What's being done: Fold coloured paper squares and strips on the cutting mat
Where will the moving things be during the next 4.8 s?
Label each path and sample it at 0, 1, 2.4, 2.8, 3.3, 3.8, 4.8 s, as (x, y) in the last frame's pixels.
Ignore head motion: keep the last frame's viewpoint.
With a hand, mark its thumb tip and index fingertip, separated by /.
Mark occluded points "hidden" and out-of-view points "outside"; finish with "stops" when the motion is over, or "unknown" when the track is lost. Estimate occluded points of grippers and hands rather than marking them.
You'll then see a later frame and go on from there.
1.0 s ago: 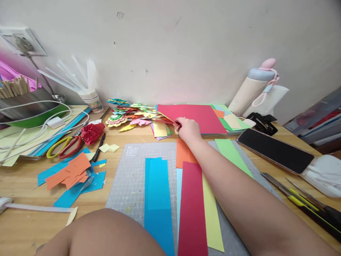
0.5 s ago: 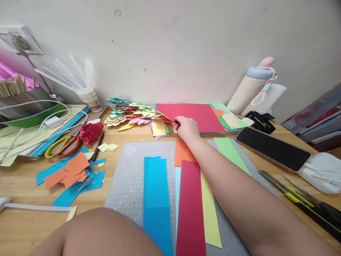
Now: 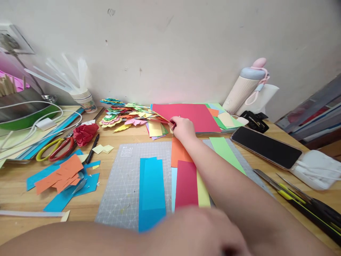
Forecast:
left hand: (197, 243)/(203, 245) (157, 130)/(155, 133) (154, 128)/(156, 127) (164, 135)/(159, 129) (161, 130)/(159, 131) (159, 133)/(160, 132) (154, 126)/(154, 132)

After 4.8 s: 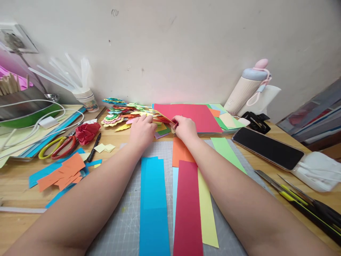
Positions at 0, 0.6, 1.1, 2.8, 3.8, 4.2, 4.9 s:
green paper strips: (163, 131) (165, 131) (164, 125) (162, 210) (160, 234) stops
purple paper strip: hidden hidden hidden hidden hidden (148, 123) (155, 200)
left hand: (156, 126)/(155, 132) (160, 132)/(163, 132) (160, 127)/(161, 129) (154, 250)/(162, 247) (161, 130)/(161, 132) (146, 122)/(145, 124) (132, 172)/(127, 164)

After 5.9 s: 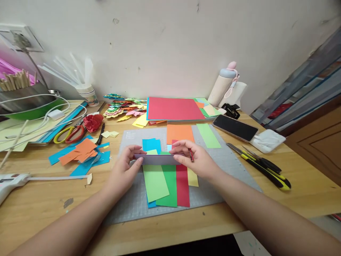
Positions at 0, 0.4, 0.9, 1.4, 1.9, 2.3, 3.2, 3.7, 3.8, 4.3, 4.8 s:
bunch of blue, red and yellow paper strips: (180, 178) (180, 178) (180, 178) (180, 178) (179, 170) (174, 173) (183, 173) (136, 137) (132, 132) (154, 133) (154, 132)
green paper strips: (159, 182) (159, 182) (159, 182) (159, 182) (166, 177) (176, 178) (188, 178) (138, 138) (135, 133) (157, 133) (156, 133)
purple paper strip: (159, 159) (161, 154) (185, 143) (189, 136) (182, 140) (185, 138) (186, 143) (195, 133) (193, 134) (190, 137) (187, 138)
left hand: (142, 157)/(142, 149) (146, 157)/(143, 145) (146, 154)/(144, 147) (149, 156)/(145, 148) (161, 166)/(162, 154) (174, 169)/(175, 154) (183, 161)/(186, 154) (136, 125)/(134, 125) (133, 121)/(131, 122) (155, 120)/(153, 120) unknown
right hand: (175, 157)/(174, 148) (176, 154)/(174, 154) (193, 141)/(193, 141) (199, 137)/(199, 137) (192, 142)/(193, 142) (194, 141)/(198, 144) (194, 145)/(197, 145) (206, 136)/(207, 137) (204, 137)/(205, 138) (200, 138)/(201, 138) (197, 139)/(197, 140)

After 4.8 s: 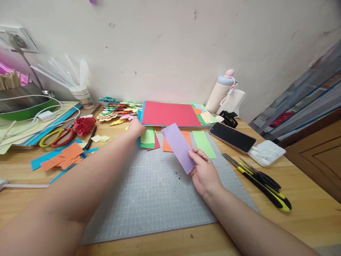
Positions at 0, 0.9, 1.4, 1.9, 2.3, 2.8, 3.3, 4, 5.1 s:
purple paper strip: (179, 148) (150, 185) (141, 171) (124, 186) (109, 200) (108, 200) (111, 244) (108, 253) (107, 205)
purple paper strip: hidden (154, 198) (164, 182) (166, 167) stops
right hand: (189, 149)/(190, 150) (163, 180)/(166, 180) (172, 169)/(171, 164) (159, 189)/(158, 186) (118, 207)/(113, 209) (122, 214)/(111, 215) (128, 205)/(127, 199) (118, 235)/(131, 224) (112, 173)/(120, 164)

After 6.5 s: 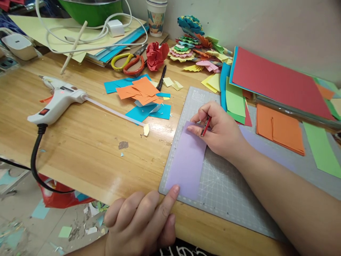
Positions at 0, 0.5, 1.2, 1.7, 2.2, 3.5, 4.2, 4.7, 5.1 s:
purple paper strip: (188, 161) (185, 160) (185, 160) (184, 161) (185, 161) (226, 126) (243, 115) stops
purple paper strip: (264, 148) (264, 148) (264, 148) (264, 148) (264, 148) (264, 148) (258, 156) (290, 223) (226, 204)
left hand: (168, 207)/(176, 190) (168, 206)/(174, 189) (169, 206)/(174, 188) (169, 206)/(174, 188) (168, 205)/(176, 189) (163, 201)/(174, 193) (163, 202)/(177, 196) (172, 202)/(195, 216) unknown
right hand: (189, 128)/(201, 123) (188, 128)/(197, 122) (191, 129)/(199, 123) (190, 129)/(197, 124) (189, 129)/(197, 123) (265, 98)/(290, 95) (252, 154)/(268, 144) (278, 216)/(272, 183) (250, 193)/(245, 162)

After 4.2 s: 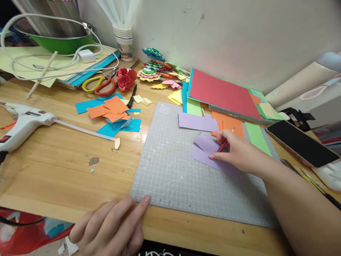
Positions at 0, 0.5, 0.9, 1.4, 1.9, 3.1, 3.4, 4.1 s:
purple paper strip: (213, 155) (212, 202) (173, 200) (151, 170) (153, 168) (152, 168) (152, 168) (197, 124)
left hand: (132, 210)/(145, 202) (139, 208)/(153, 215) unknown
right hand: (209, 154)/(219, 144) (210, 199)/(207, 174) (191, 185)/(190, 162) (166, 151)/(174, 146) (167, 151)/(176, 145) (167, 150)/(173, 144) (167, 149)/(172, 143) (217, 120)/(232, 114)

